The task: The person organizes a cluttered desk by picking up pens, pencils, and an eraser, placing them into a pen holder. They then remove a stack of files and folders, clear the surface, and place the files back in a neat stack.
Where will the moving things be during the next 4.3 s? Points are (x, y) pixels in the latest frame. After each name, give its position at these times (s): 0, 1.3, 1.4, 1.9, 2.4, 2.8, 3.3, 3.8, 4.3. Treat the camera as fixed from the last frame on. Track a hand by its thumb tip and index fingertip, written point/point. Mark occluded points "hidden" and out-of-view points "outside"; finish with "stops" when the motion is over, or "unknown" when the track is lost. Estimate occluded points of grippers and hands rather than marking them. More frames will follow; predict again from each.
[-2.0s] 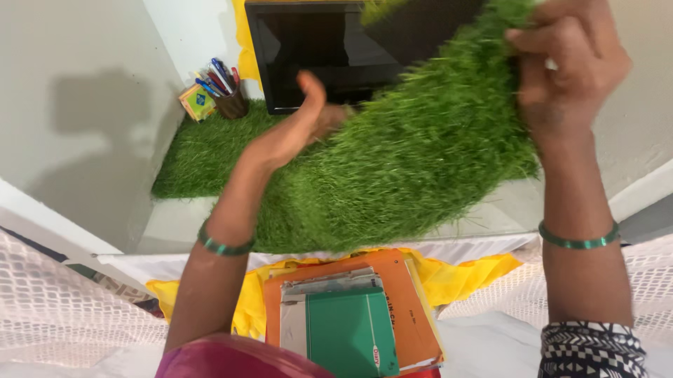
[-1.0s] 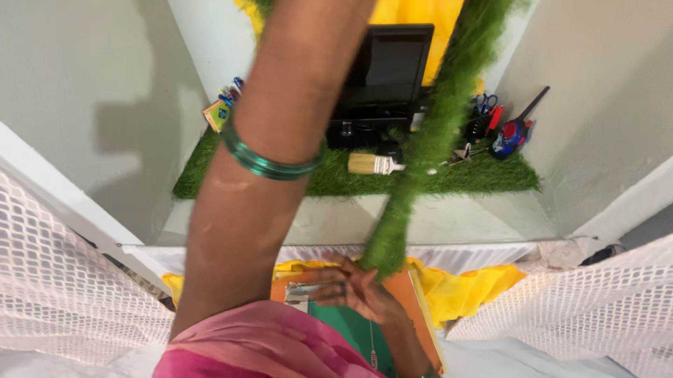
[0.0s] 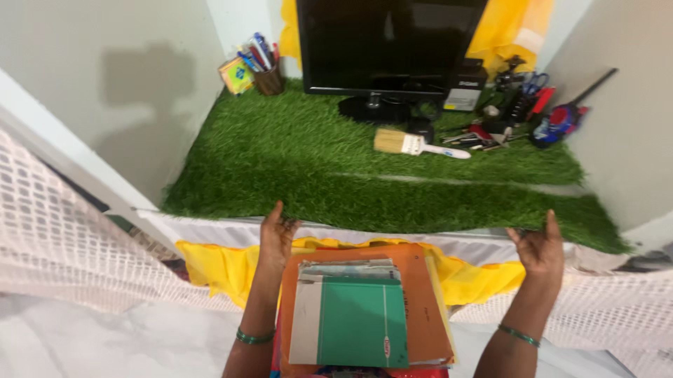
artificial grass strip: (400, 204) (381, 208) stops
white-handled paintbrush: (416, 145) (416, 145) (416, 145) (416, 145) (416, 145) (416, 145) (416, 145) (416, 145) (430, 153)
left hand: (278, 207)/(282, 206) (314, 206)/(292, 189) (321, 205)/(298, 189) (318, 201)/(297, 184) (375, 206)/(366, 190) (351, 198)/(333, 181) (310, 194)/(290, 178) stops
right hand: (548, 212)/(536, 208) (457, 221)/(468, 205) (436, 220)/(449, 199) (434, 218)/(446, 205) (388, 215)/(398, 196) (417, 213)/(428, 194) (485, 215)/(504, 195) (494, 195)/(505, 187) (447, 173)/(444, 161)

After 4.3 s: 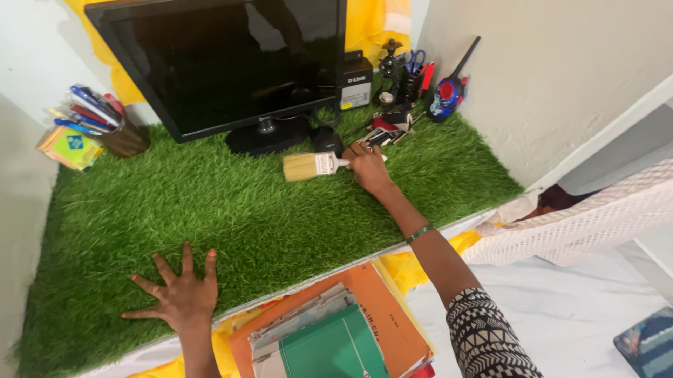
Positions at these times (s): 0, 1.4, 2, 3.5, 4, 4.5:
white-handled paintbrush: (329, 163) (467, 160) stops
green and white notebook: (319, 351) (319, 351) (319, 351) outside (300, 377) (289, 306)
left hand: (212, 253)/(185, 244) (210, 247)/(181, 238) (129, 278)/(90, 271) outside/(255, 373) outside (219, 330)/(211, 319)
right hand: (352, 167)/(346, 156) (365, 211)/(371, 192) (367, 214)/(372, 198) outside/(376, 355) outside/(358, 333) (357, 310)/(354, 270)

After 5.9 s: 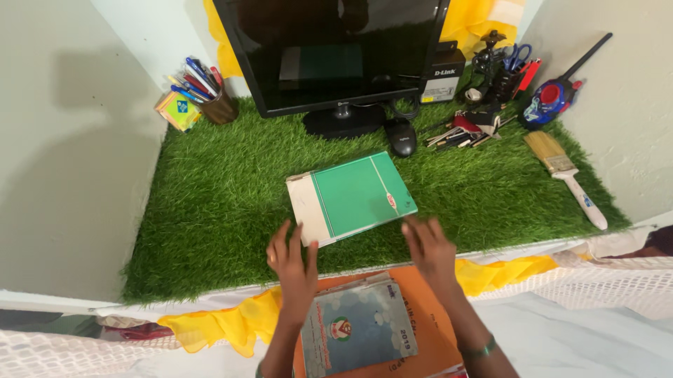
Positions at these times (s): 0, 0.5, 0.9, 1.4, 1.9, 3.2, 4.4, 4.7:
blue 2019 diary: (357, 327) (357, 327) (359, 331) (352, 333) (358, 346) (359, 320) (354, 192) (356, 181)
left hand: (315, 244)/(300, 227) (323, 331)/(307, 313) (325, 340)/(305, 325) (317, 343)/(303, 330) (320, 366)/(306, 345) (305, 341)/(296, 317) (305, 211)/(291, 192) (324, 202)/(299, 184)
right hand: (406, 229)/(407, 216) (394, 312)/(395, 301) (400, 319)/(408, 298) (393, 314)/(399, 298) (403, 322)/(412, 299) (419, 291)/(426, 270) (409, 174)/(417, 162) (410, 169)/(410, 156)

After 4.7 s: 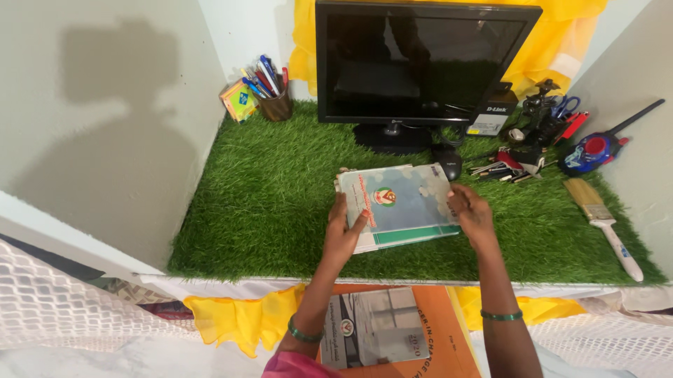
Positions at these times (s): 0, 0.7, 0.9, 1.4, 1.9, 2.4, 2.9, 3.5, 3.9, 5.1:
grey and white 2020 diary: (374, 327) (374, 327) (374, 327) (374, 327) (374, 327) (370, 325) (368, 339) (375, 343) (391, 335) (400, 248)
left hand: (366, 213)/(342, 192) (366, 239)/(340, 209) (367, 251)/(344, 224) (349, 317)/(346, 300) (337, 344)/(319, 321) (335, 347)/(313, 327) (324, 353)/(321, 339) (330, 375)/(320, 333) (337, 367)/(329, 325) (339, 269)/(330, 240)
right hand: (452, 196)/(453, 184) (435, 232)/(457, 199) (434, 242)/(462, 214) (424, 307)/(440, 286) (403, 342)/(416, 319) (404, 348)/(420, 322) (413, 340)/(422, 320) (427, 349)/(430, 331) (445, 340)/(447, 321) (460, 256)/(471, 239)

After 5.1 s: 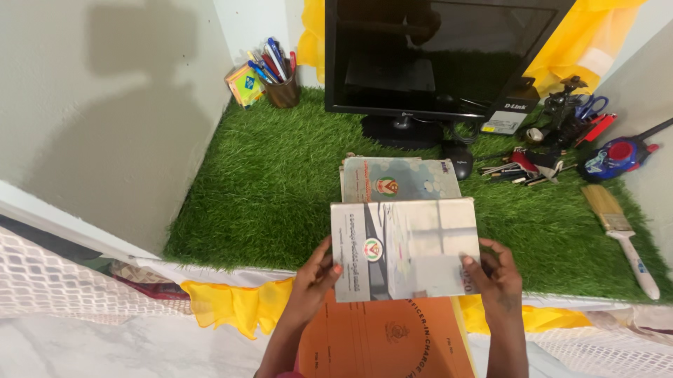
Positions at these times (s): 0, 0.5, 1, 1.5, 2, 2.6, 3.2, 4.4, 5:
grey and white 2020 diary: (405, 250) (410, 211) (402, 199) (404, 205) stops
orange file folder: (384, 336) (384, 336) (384, 336) (384, 336) (384, 336) (384, 336) (378, 326) (391, 344) (398, 363)
left hand: (341, 266)/(333, 235) (348, 219)/(342, 202) (346, 201)/(336, 190) (352, 254)/(350, 243) (352, 306)/(352, 291) (331, 316)/(316, 293) (323, 296)/(305, 279) (312, 345)/(319, 321) outside/(325, 361)
right hand: (467, 259)/(480, 242) (487, 214)/(479, 201) (466, 202)/(469, 188) (451, 259)/(457, 246) (416, 318)/(420, 309) (398, 322)/(405, 302) (422, 281)/(423, 267) (465, 342)/(469, 319) (482, 371)/(478, 343)

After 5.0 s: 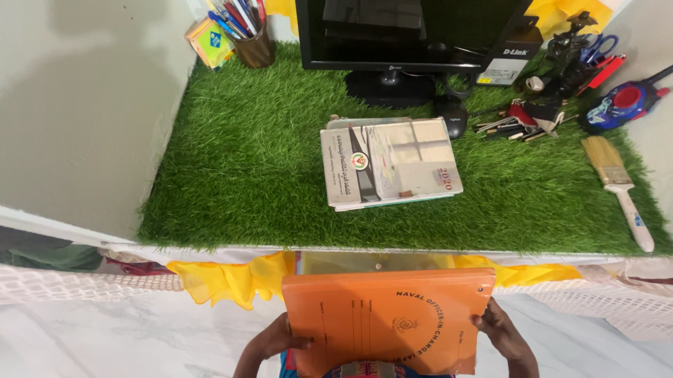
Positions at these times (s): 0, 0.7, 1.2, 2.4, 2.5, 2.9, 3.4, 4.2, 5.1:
orange file folder: (385, 321) (390, 310) (389, 282) (389, 200) (389, 192) (390, 161) (391, 142) (392, 150) (392, 150)
left hand: (309, 346)/(318, 317) (311, 334)/(315, 318) (305, 304)/(294, 256) (298, 206)/(289, 173) (294, 187)/(289, 163) (279, 136)/(293, 130) (286, 118)/(290, 117) (286, 161)/(256, 143) (302, 229)/(287, 215)
right hand: (470, 315)/(466, 290) (485, 300)/(484, 280) (499, 265)/(498, 240) (495, 175)/(493, 154) (493, 166)/(491, 147) (486, 131)/(482, 116) (482, 109)/(478, 102) (490, 148)/(497, 131) (483, 224)/(493, 210)

